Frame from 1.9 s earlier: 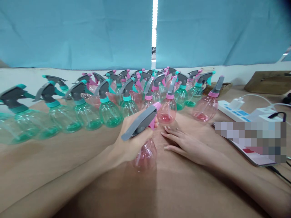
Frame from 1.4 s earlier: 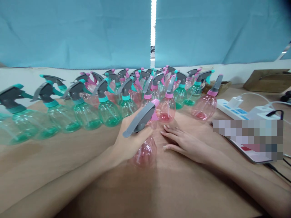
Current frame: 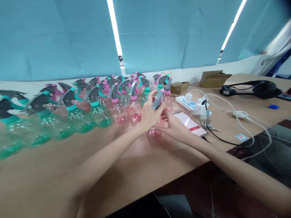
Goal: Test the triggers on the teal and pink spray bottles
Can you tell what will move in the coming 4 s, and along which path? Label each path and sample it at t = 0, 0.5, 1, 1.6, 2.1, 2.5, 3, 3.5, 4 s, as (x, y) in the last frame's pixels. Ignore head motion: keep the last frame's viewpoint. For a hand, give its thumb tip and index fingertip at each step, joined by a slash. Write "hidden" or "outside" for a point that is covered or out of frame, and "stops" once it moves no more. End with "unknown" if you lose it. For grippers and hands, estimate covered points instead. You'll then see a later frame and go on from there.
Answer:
pink spray bottle with grey trigger head: (156, 118) (156, 109) (150, 102) stops
pink spray bottle with grey trigger head: (168, 98) (168, 98) (168, 98) (168, 98) (170, 96) (146, 122) (116, 136) (111, 137) (111, 135)
left hand: (162, 104)/(160, 91) (143, 136)/(143, 128) (139, 139)/(144, 134) (139, 137)/(142, 133) (138, 136)/(141, 132) (137, 129)/(134, 116) (119, 119)/(121, 110) (116, 124)/(118, 118) (116, 123)/(118, 122)
right hand: (154, 128)/(156, 113) (155, 116)/(157, 104) (149, 108)/(151, 98) (165, 103)/(170, 94) (163, 102)/(171, 95) (140, 135)/(143, 116) (111, 158)/(118, 126) (131, 134)/(126, 133) (128, 139)/(123, 133)

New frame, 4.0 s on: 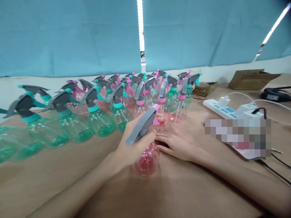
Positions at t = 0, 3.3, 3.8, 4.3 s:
left hand: (152, 131)/(155, 130) (152, 134)/(145, 137) unknown
right hand: (155, 149)/(147, 140) (159, 144)/(155, 135) stops

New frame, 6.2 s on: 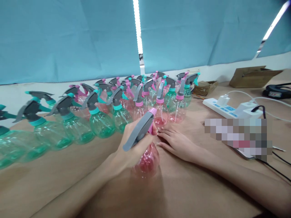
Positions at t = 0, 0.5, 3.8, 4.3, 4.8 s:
left hand: (151, 135)/(156, 136) (152, 134)/(149, 136) (150, 133)/(147, 137) (151, 133)/(151, 134) unknown

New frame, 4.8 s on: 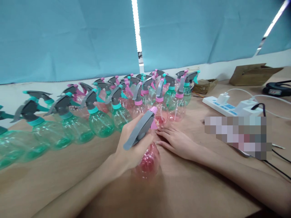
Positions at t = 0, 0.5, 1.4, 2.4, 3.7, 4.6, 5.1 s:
pink spray bottle with grey trigger head: (147, 150) (147, 151) (204, 131) hidden (195, 106) stops

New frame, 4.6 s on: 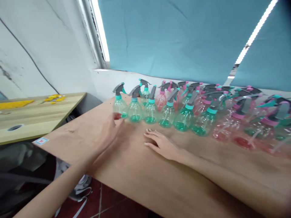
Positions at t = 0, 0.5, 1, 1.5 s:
teal spray bottle with grey trigger head: (120, 104) (120, 104) (117, 117) (156, 130)
left hand: (124, 118)/(122, 116) (124, 103)/(118, 100) (122, 116)/(114, 112) unknown
right hand: (146, 144)/(143, 135) (147, 143)/(141, 136) (137, 142)/(135, 129) (154, 157)/(160, 125)

